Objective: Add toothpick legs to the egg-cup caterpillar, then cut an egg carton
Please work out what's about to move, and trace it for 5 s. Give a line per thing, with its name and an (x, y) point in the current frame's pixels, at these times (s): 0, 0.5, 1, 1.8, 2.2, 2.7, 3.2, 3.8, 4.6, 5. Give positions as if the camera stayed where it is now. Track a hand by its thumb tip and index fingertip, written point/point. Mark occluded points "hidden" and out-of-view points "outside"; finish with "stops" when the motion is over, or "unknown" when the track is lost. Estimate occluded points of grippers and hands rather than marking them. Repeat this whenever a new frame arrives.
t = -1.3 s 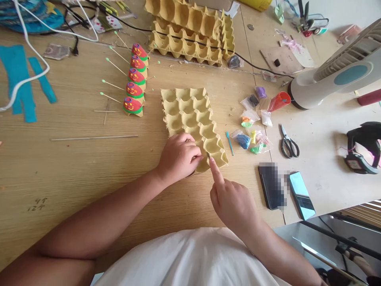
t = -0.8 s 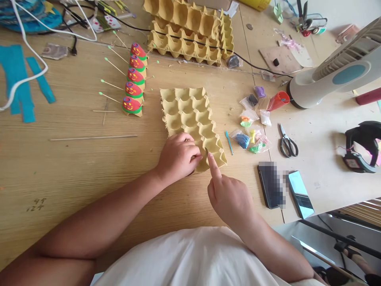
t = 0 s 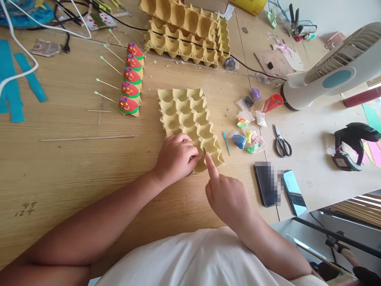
red and black utility knife: (213, 175) (213, 178) (210, 171) (210, 173) (212, 170) (224, 183) (219, 185) (216, 182) stops
right hand: (211, 182)/(208, 156) (212, 182)/(209, 156) (211, 180)/(208, 155) (212, 182)/(208, 156) (211, 177)/(207, 152) (226, 187)/(219, 160) (221, 188)/(213, 162) (219, 189)/(213, 162) (217, 188)/(212, 162) (217, 185)/(213, 159)

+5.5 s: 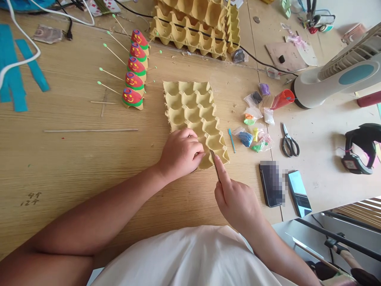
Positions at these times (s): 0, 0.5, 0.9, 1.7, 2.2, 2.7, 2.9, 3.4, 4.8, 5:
red and black utility knife: (219, 178) (218, 177) (220, 178) (218, 172) (216, 172) (222, 184) (225, 186) (223, 181) (219, 179) (220, 179)
right hand: (221, 184)/(218, 157) (218, 182)/(215, 155) (220, 180)/(215, 154) (217, 176)/(213, 150) (216, 173)/(213, 148) (223, 189)/(218, 161) (227, 190)/(221, 163) (225, 186)/(218, 158) (219, 184)/(215, 158) (221, 183)/(216, 157)

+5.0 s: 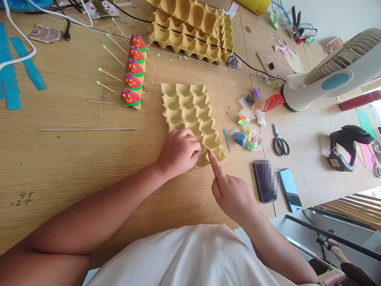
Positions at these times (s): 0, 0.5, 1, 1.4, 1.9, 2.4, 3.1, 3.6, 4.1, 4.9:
red and black utility knife: (216, 176) (217, 176) (216, 175) (214, 173) (217, 179) (214, 172) (222, 182) (221, 181) (221, 179) (226, 181)
right hand: (217, 180)/(213, 156) (218, 180)/(214, 155) (216, 177)/(212, 152) (216, 176)/(212, 150) (215, 176)/(210, 151) (215, 173)/(209, 149) (223, 181)/(216, 156) (223, 182)/(216, 156) (222, 180)/(214, 155) (227, 175)/(213, 153)

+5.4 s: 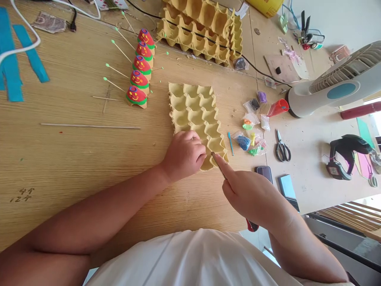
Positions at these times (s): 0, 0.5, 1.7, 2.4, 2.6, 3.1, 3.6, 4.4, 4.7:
red and black utility knife: (230, 186) (228, 185) (224, 184) (222, 183) (221, 182) (220, 183) (219, 181) (219, 178) (218, 176)
right hand: (231, 181)/(219, 157) (231, 183)/(218, 158) (225, 183)/(219, 158) (223, 184)/(219, 159) (223, 185)/(219, 160) (220, 186)/(217, 161) (220, 185)/(217, 159) (220, 180)/(217, 154) (219, 179)/(215, 154)

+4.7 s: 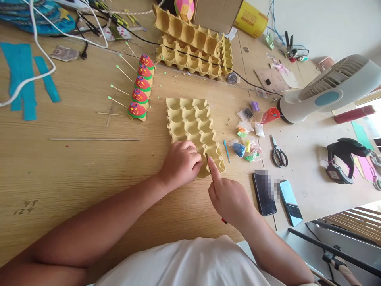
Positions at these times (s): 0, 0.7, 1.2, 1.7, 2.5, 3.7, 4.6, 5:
yellow egg carton tray: (193, 137) (196, 142) (197, 145) (193, 146) stops
red and black utility knife: (214, 184) (231, 171) (223, 157) (215, 158) (209, 160) stops
left hand: (201, 161)/(198, 166) (207, 166)/(205, 167) (194, 139)/(197, 134) (194, 139)/(196, 139) (197, 140)/(193, 142) stops
right hand: (216, 186)/(211, 162) (228, 167)/(228, 142) (224, 156)/(220, 139) (215, 157)/(214, 135) (210, 161)/(207, 141) stops

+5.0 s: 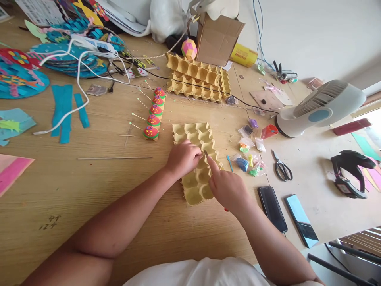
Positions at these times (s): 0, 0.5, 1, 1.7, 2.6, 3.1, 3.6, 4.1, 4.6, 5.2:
red and black utility knife: (213, 176) (214, 175) (215, 178) (221, 173) (214, 174) stops
right hand: (213, 174)/(210, 157) (213, 176)/(210, 158) (214, 178)/(211, 159) (221, 179)/(219, 171) (214, 180)/(212, 162) (213, 178)/(211, 160) (215, 176)/(212, 159) stops

